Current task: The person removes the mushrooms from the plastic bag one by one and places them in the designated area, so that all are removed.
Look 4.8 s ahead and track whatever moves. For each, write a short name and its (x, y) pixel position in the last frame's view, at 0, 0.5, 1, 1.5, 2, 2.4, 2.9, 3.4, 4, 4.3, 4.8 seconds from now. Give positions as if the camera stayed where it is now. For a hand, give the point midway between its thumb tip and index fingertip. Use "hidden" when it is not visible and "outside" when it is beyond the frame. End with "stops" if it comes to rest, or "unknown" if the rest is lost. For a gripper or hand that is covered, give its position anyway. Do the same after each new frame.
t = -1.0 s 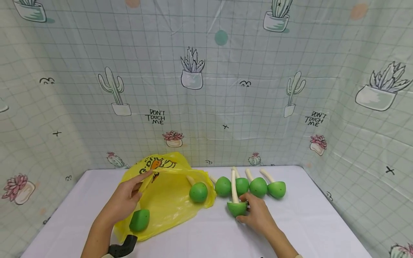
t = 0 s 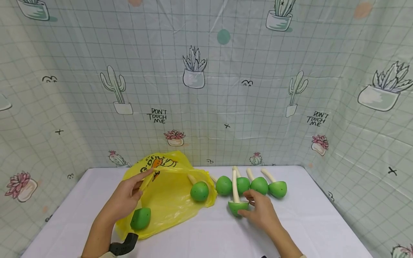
right hand: (242, 202) (239, 193) (219, 190) (185, 196) (161, 207) (155, 212) (148, 214) (144, 215) (143, 217) (144, 216) (148, 215)

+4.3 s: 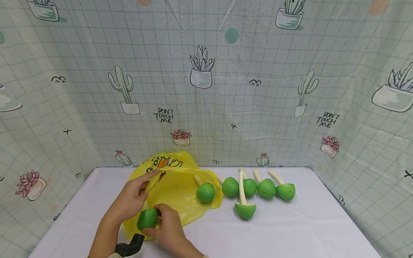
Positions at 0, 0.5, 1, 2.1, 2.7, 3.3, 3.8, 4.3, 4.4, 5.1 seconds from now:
green toy mushroom with white stem: (147, 219) (150, 217) (159, 212) (172, 209) (185, 202) (211, 189) (233, 185) (251, 186) (253, 186) (264, 196)
right hand: (150, 217) (154, 215) (163, 213) (178, 210) (191, 204) (218, 191) (238, 187) (255, 188) (257, 189) (268, 197)

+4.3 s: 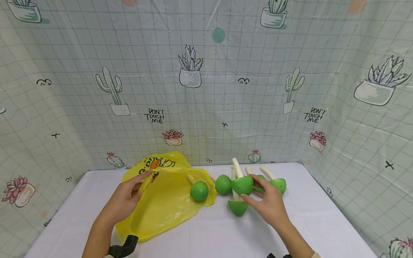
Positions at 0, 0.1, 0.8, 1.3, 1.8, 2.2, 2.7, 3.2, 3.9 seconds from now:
green toy mushroom with white stem: (242, 182) (244, 183) (255, 192) (258, 197) (260, 200) (260, 203) stops
right hand: (246, 184) (248, 185) (259, 192) (262, 198) (264, 201) (264, 204) (263, 205) (264, 206) (266, 192)

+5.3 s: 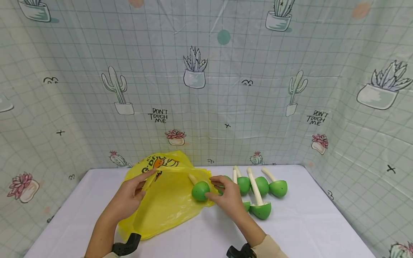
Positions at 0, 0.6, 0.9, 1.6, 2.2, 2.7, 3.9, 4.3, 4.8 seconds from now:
green toy mushroom with white stem: (200, 190) (200, 190) (200, 190) (196, 192) (195, 192) (195, 192) (207, 194) (229, 190) (261, 184)
right hand: (210, 185) (203, 186) (201, 186) (199, 188) (199, 189) (198, 191) (211, 192) (233, 189) (265, 183)

